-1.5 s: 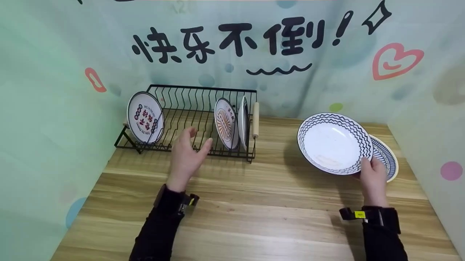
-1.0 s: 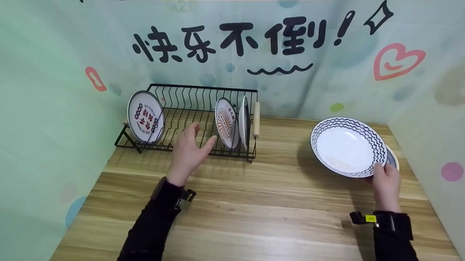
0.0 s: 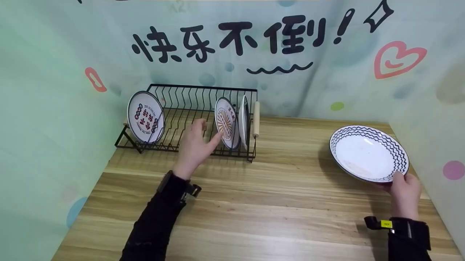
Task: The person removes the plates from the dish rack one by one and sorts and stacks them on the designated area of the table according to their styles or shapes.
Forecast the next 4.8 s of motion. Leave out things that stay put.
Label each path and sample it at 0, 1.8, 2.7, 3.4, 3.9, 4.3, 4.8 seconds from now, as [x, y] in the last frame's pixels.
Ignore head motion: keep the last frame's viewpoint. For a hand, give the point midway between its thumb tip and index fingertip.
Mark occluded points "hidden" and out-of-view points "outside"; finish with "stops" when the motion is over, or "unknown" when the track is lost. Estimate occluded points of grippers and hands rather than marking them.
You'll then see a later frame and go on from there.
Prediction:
left hand: [213, 122] [218, 115] [220, 117] stops
right hand: [391, 167] [398, 170] [401, 173] [405, 164] [399, 155] [392, 152] [377, 151]

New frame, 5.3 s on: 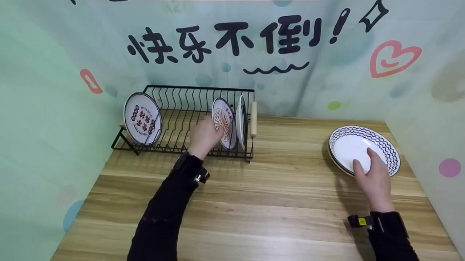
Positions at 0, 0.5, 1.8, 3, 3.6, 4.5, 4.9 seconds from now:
small white plate with orange sunburst design: [224, 123] [223, 123] [219, 117] [205, 111] [200, 111] [215, 119] [226, 124]
left hand: [216, 122] [216, 125] [210, 118] [193, 116] [187, 119] [199, 126] [208, 129]
right hand: [361, 149] [349, 151] [318, 147] [311, 143] [308, 141] [303, 139] [300, 140]

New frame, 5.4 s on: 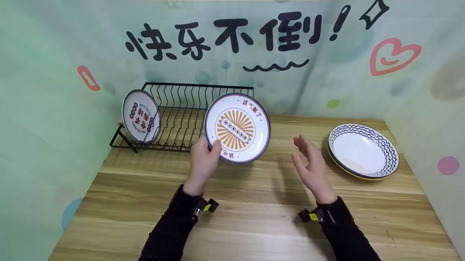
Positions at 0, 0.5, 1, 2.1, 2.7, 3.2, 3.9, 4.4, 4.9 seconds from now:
small white plate with orange sunburst design: [237, 128] [248, 135] [255, 141] [268, 146] [277, 147] [287, 146] [293, 146] stops
left hand: [218, 133] [228, 138] [235, 143] [247, 147] [242, 147] [235, 147] [231, 149] stops
right hand: [295, 139] [290, 142] [286, 143] [292, 147] [302, 146] [310, 146] [315, 147] stops

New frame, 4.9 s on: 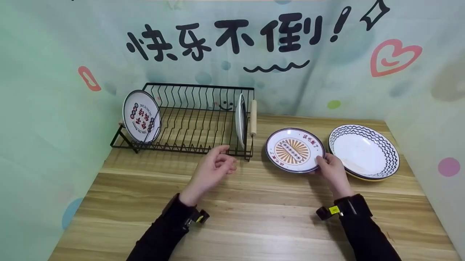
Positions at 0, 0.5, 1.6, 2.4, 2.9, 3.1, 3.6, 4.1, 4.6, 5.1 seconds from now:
left hand: [230, 148] [233, 143] [235, 124] [233, 118] [232, 114] [233, 114] [236, 113] [236, 116] [239, 122] [240, 125]
right hand: [316, 151] [313, 153] [315, 151] [315, 152] [315, 151] [314, 150] [311, 149] [307, 150] [300, 151] [297, 152]

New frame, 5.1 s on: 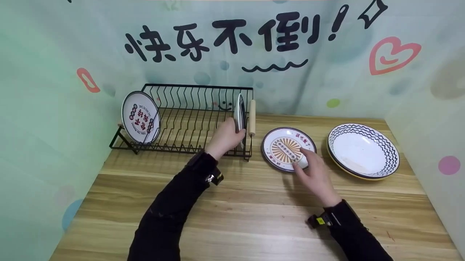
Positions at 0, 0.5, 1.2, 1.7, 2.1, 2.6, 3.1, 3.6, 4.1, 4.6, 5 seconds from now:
white plate with dark green rim and red ring: [240, 120] [241, 120] [240, 121] [240, 121] [235, 120] [231, 122] [232, 120] [234, 118] [227, 112] [223, 106] [223, 107]
left hand: [239, 125] [241, 126] [239, 126] [238, 124] [232, 122] [224, 122] [225, 121] [227, 120] [218, 114] [211, 113] [212, 114]
right hand: [296, 151] [295, 151] [291, 150] [291, 149] [289, 148] [290, 147] [289, 146] [288, 144] [286, 140] stops

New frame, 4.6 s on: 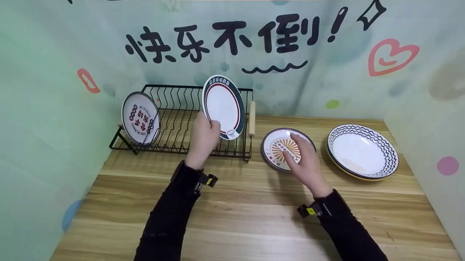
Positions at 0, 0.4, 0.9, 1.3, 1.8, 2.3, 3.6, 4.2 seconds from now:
white plate with dark green rim and red ring: [223, 107] [223, 108] [230, 115] [235, 120] [243, 127] [250, 133] [260, 141] [265, 142]
left hand: [211, 114] [212, 115] [214, 118] [220, 125] [226, 130] [232, 137] [241, 142] [244, 143]

